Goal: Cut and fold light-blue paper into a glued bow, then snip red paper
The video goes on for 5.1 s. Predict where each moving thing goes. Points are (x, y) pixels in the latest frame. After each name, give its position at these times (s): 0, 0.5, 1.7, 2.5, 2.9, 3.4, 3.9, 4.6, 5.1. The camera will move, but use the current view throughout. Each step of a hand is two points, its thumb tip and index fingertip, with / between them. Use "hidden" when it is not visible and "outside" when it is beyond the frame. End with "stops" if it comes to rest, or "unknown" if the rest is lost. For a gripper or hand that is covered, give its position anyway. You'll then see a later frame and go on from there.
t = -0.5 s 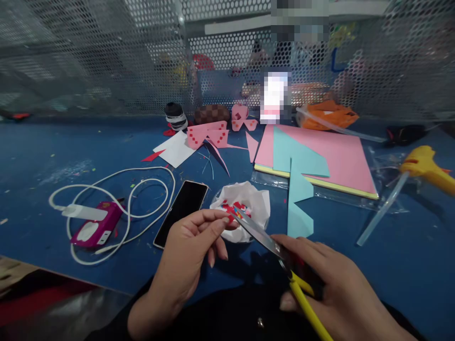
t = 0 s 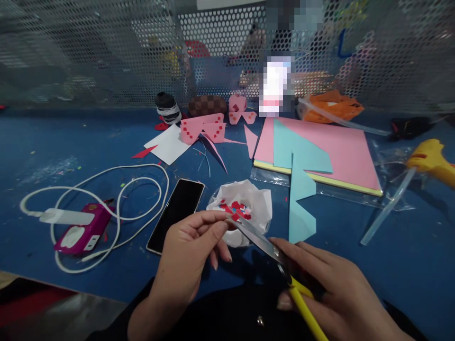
right hand: (276, 294)/(271, 243) (279, 289)/(271, 244) (273, 302)/(269, 246) (280, 287)/(272, 241) (273, 300)/(272, 243) (281, 286)/(272, 243) (281, 290)/(271, 244) (277, 301)/(276, 241) (277, 297)/(272, 243)

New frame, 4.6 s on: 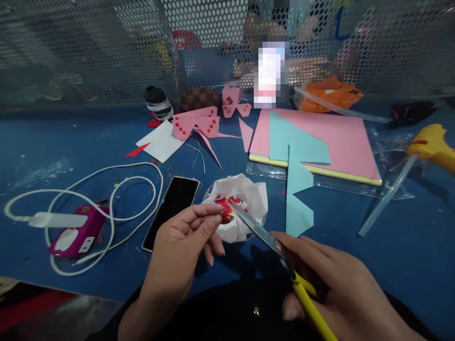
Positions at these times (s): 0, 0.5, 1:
right hand: (272, 297)/(271, 237) (273, 292)/(267, 239) (276, 283)/(267, 237)

